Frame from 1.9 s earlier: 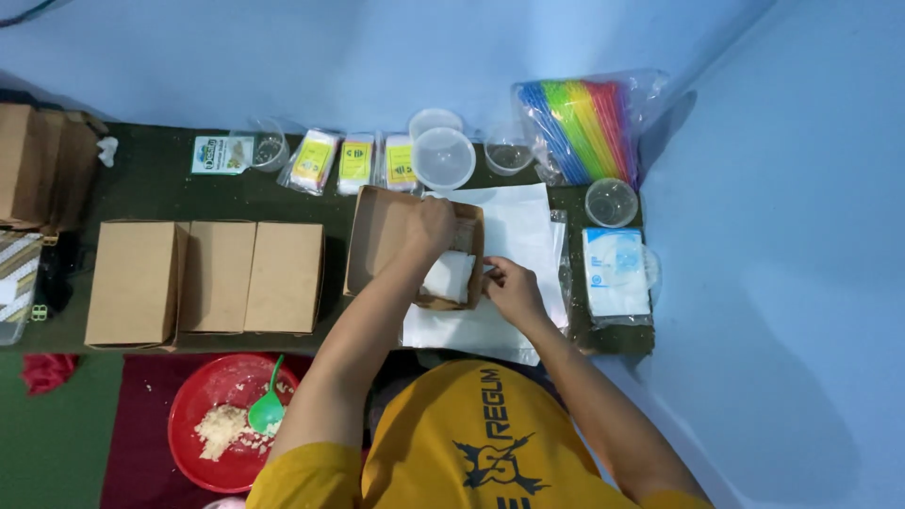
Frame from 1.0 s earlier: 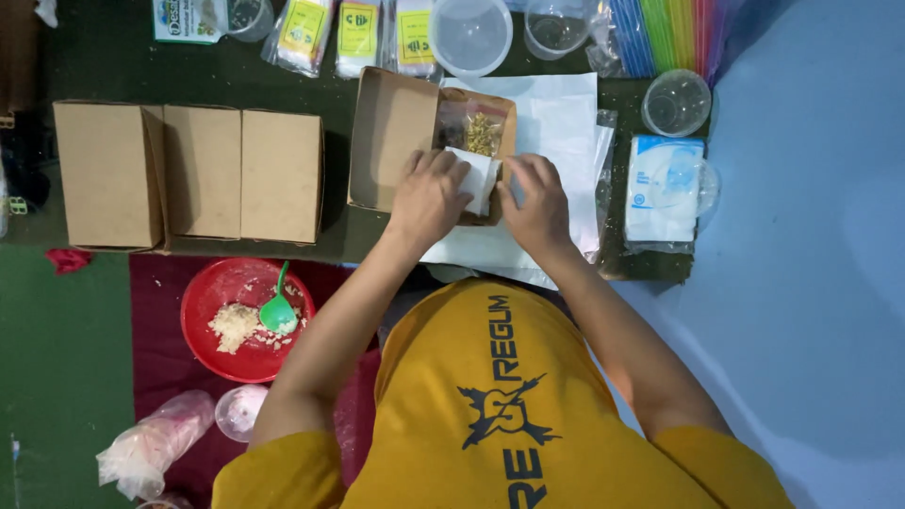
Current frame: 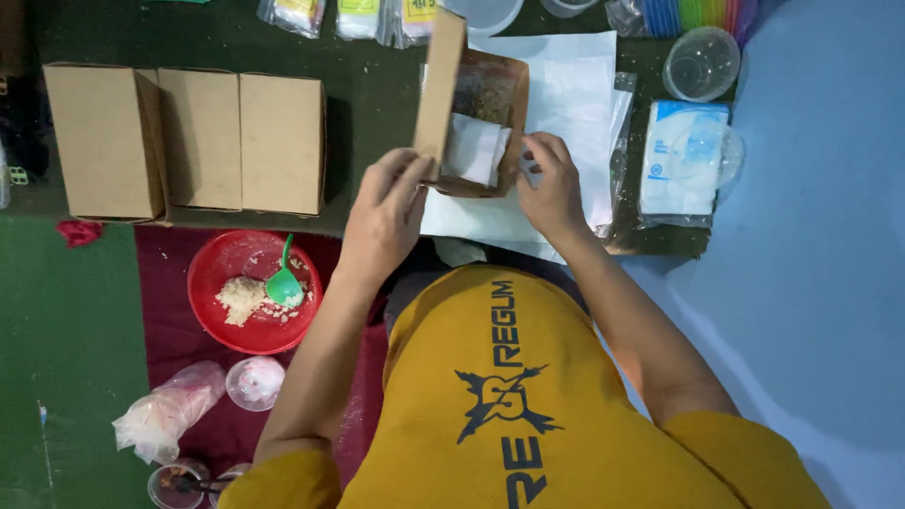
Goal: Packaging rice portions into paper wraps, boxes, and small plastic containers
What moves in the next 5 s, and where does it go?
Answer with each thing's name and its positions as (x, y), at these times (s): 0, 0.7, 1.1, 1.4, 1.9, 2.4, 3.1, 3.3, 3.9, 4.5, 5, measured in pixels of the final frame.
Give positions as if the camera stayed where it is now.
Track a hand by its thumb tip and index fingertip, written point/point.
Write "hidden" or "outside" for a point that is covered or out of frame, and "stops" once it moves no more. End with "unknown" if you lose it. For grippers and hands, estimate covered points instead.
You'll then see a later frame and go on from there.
brown cardboard meal box: (471, 116) (480, 117) (480, 118) (482, 115) (482, 110) (482, 107) (484, 113) (482, 115) (486, 121) (480, 114) (420, 108)
left hand: (423, 187)/(429, 158) (500, 190)/(513, 178) (483, 189)/(508, 171) (454, 184)/(470, 157) (442, 182)/(459, 156) (438, 176)/(451, 149) (460, 185)/(465, 167) (488, 182)/(494, 135) (532, 85)/(514, 63) (509, 167)/(473, 121) (452, 184)/(395, 119)
right hand: (520, 166)/(524, 140) (515, 168)/(518, 136) (519, 167)/(521, 140) (513, 173)/(519, 138) (501, 166)/(503, 132) (486, 177)/(483, 143) (500, 170)/(516, 148) (500, 171)/(515, 138) (517, 168)/(515, 135) (504, 167)/(508, 145) (472, 177)/(463, 153)

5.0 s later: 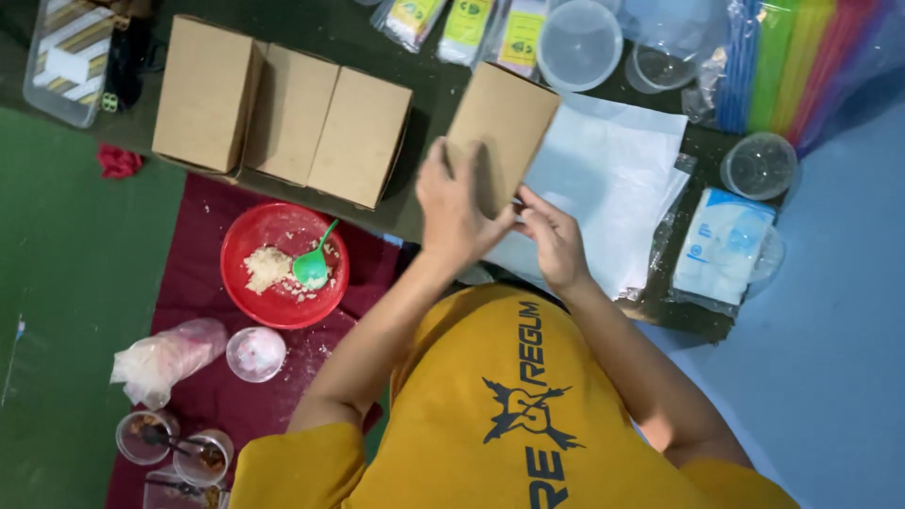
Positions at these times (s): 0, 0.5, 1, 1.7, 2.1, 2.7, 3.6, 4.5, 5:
brown cardboard meal box: (498, 137) (312, 115) (278, 107) (279, 122) stops
small empty clear plastic cup: (754, 252) (754, 252) (754, 252) (754, 252) (754, 252) (712, 213) (226, 310) (229, 371) (225, 388)
left hand: (509, 213)/(478, 141) (338, 181)/(294, 119) (312, 167)/(268, 121) (510, 238)/(510, 209) (517, 243)/(507, 204) (499, 251)/(492, 211) (276, 337)/(237, 325) (307, 382)/(261, 385) (299, 398)/(250, 402)
right hand: (527, 212)/(523, 187) (499, 220)/(500, 198) (549, 226)/(558, 201) (548, 231)/(583, 191) (585, 205)/(615, 170) (690, 224)/(699, 220) (259, 316)/(258, 323) (260, 359)/(259, 365) (255, 375)/(255, 381)

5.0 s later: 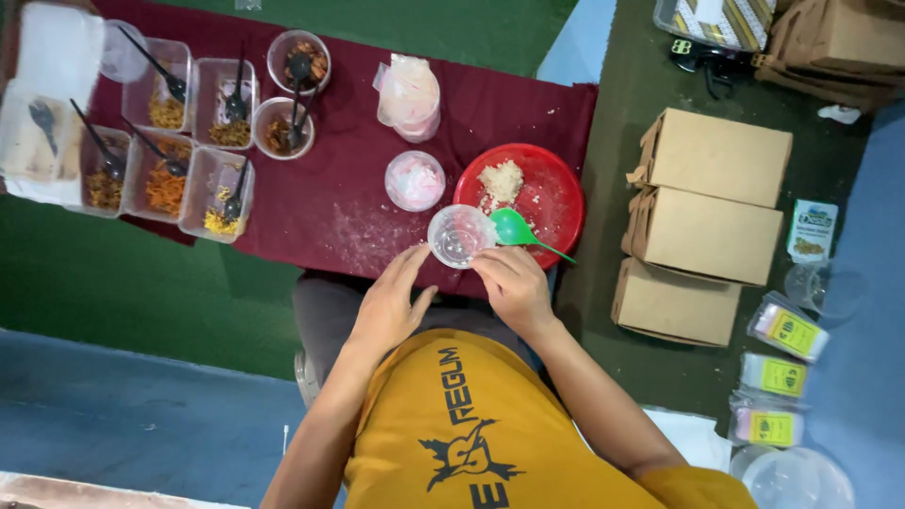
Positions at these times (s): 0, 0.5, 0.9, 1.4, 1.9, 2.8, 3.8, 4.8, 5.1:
small empty clear plastic cup: (461, 236) (437, 218) (381, 201) (336, 221) (328, 216) (333, 211) (322, 216) stops
red bowl of rice: (519, 205) (519, 205) (519, 205) (519, 205) (519, 205) (519, 205) (512, 216) (398, 259) (381, 248)
left hand: (433, 288)/(430, 246) (402, 272)/(409, 228) (349, 227)/(356, 195) (317, 224)/(317, 200) (302, 228)/(299, 202) (322, 239)/(308, 201) (322, 240)/(307, 200) (312, 229)/(316, 224) (299, 233)/(300, 217)
right hand: (474, 262)/(468, 263) (443, 249)/(440, 246) (385, 230)/(378, 230) (345, 247)/(340, 246) (337, 239)/(331, 240) (340, 239)/(348, 221) (478, 253)/(480, 243) (393, 295)/(389, 288) (375, 289)/(386, 276)

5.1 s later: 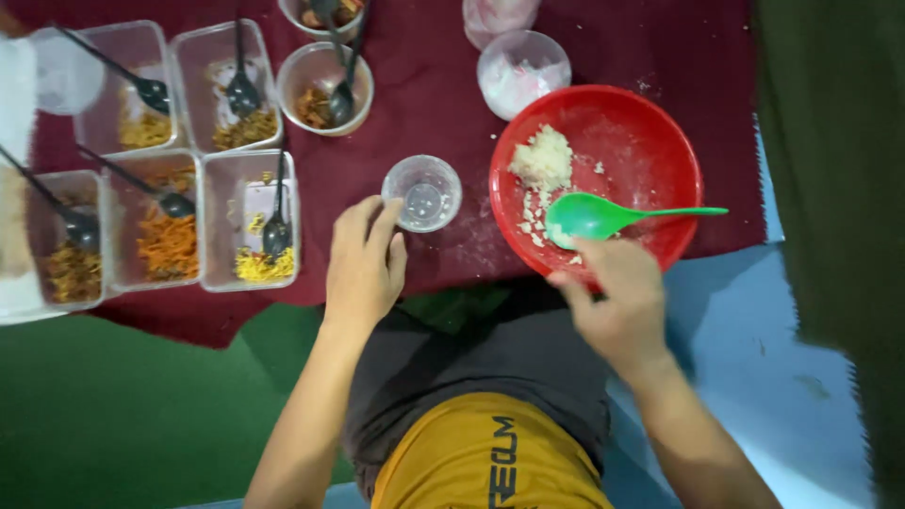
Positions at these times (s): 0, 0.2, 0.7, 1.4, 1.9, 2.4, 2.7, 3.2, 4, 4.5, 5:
round clear tub of white and pink packets: (523, 73) (523, 73) (550, 60) (585, 33) stops
round clear cup of brown topping: (324, 89) (324, 89) (324, 89) (324, 89) (373, 91) (411, 73) (411, 73) (411, 73) (413, 53) (402, 40) (402, 40)
clear rectangular tub of yellow shreds: (249, 221) (249, 221) (249, 221) (249, 221) (249, 221) (249, 221) (249, 221) (249, 234) (311, 139) (357, 116) (373, 108)
left hand: (398, 230)/(398, 200) (446, 222)/(451, 196) (517, 95)/(499, 108) (427, 127)/(430, 115) (375, 134)/(381, 139) (331, 118)/(343, 115) (215, 178)/(219, 160) (216, 177)/(213, 175) (226, 149)/(232, 143) (305, 157)/(298, 146) (203, 221)/(186, 196)
right hand: (551, 274)/(570, 242) (626, 201)/(653, 162) (558, 300)/(572, 270) (572, 262)/(583, 216) (539, 244)/(543, 220) (529, 222)/(526, 197) (499, 219)/(507, 196) (429, 255)/(426, 229) (439, 88)/(442, 90) (444, 89)/(431, 58) (478, 155)/(483, 124)

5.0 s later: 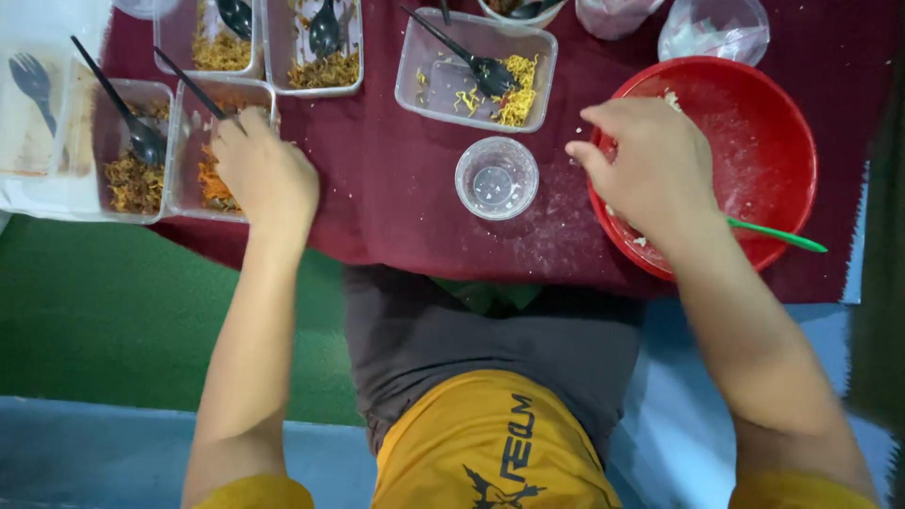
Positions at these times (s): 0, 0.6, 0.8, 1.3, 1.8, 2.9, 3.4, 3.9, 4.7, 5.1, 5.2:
small empty clear plastic cup: (496, 178) (496, 178) (496, 178) (496, 178) (496, 178) (496, 178) (505, 180) (525, 199) stops
red bowl of rice: (703, 167) (703, 167) (703, 167) (703, 167) (703, 167) (703, 167) (711, 185) (716, 201) stops
round clear tub of white and pink packets: (713, 28) (713, 28) (713, 28) (713, 28) (713, 28) (713, 28) (713, 28) (713, 28) (729, 30) (753, 14) (751, 19)
round clear cup of brown topping: (520, 4) (520, 4) (520, 4) (520, 4) (520, 4) (520, 4) (520, 4) (520, 4) outside outside outside
clear rectangular tub of yellow shreds: (475, 71) (475, 71) (475, 71) (475, 71) (475, 71) (455, 62) (464, 71) stops
clear rectangular tub of orange shreds: (216, 148) (313, 166) stops
clear rectangular tub of brown fried topping: (130, 151) (130, 151) (130, 151) (130, 151) (162, 143) (215, 152) stops
tall pink and white plastic-wrapped stack: (617, 16) (617, 16) (617, 16) (617, 16) (617, 16) (617, 16) (617, 16) (617, 16) (617, 16) outside outside
left hand: (271, 155)/(259, 126) (301, 92)/(292, 79) (265, 27)/(245, 62) (225, 38)/(226, 17) (207, 169)/(215, 156) (406, 110)/(411, 95) (526, 220)/(496, 144) (540, 60)/(537, 22) (551, 29)/(551, 20) outside outside
right hand: (574, 147)/(587, 114) (495, 212)/(507, 186) (499, 221)/(509, 197) (497, 226)/(504, 204) (511, 222)/(513, 208) (585, 242)/(590, 231) (630, 250)/(627, 239) (728, 141)/(744, 117) (769, 61)/(748, 58) (772, 44)/(764, 46) (775, 43)/(778, 38)

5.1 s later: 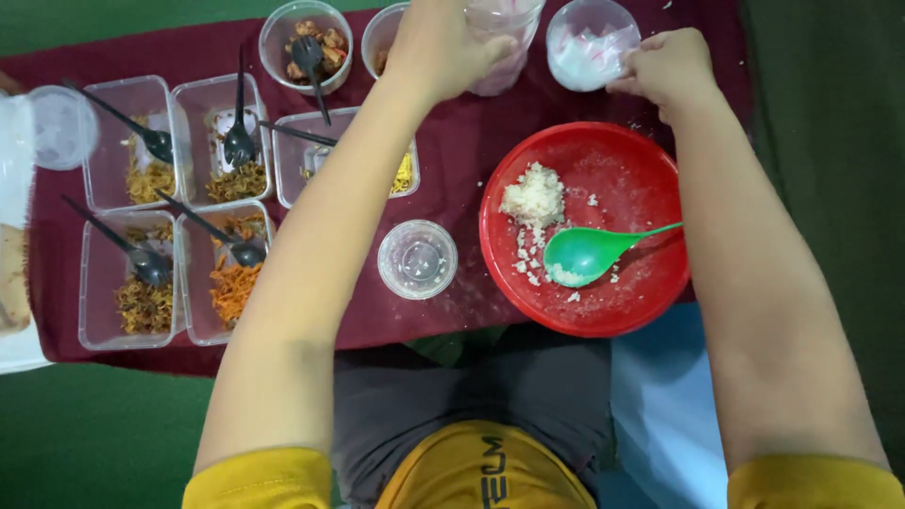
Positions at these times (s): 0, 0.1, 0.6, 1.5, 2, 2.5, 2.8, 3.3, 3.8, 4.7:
small empty clear plastic cup: (417, 259) (417, 259) (417, 259) (415, 260) (407, 267) (407, 267) (417, 266) (425, 252) stops
green plastic rice spoon: (588, 254) (588, 254) (588, 254) (579, 246) (575, 201) (570, 203) (560, 198) (540, 198) (542, 198) (572, 218)
round clear tub of white and pink packets: (593, 44) (593, 47) (603, 51) (574, 98) stops
tall pink and white plastic-wrapped stack: (501, 40) (502, 39) (519, 37) hidden hidden (496, 67) stops
left hand: (495, 50)/(478, 21) (507, 43)/(489, 39) (535, 40)/outside (445, 293)/(405, 220) (500, 289)/(496, 260) (467, 287)/(436, 236) (452, 298)/(392, 222) (464, 291)/(411, 212) (464, 283)/(412, 209) (455, 289)/(408, 205)
right hand: (626, 61)/(620, 64) (628, 59)/(631, 54) (636, 80)/(642, 82) (624, 241)/(644, 251) (624, 235)/(626, 210) (616, 238)/(618, 206) (606, 237)/(609, 199) (592, 242)/(583, 208) (583, 253)/(577, 212) (610, 244)/(600, 223)

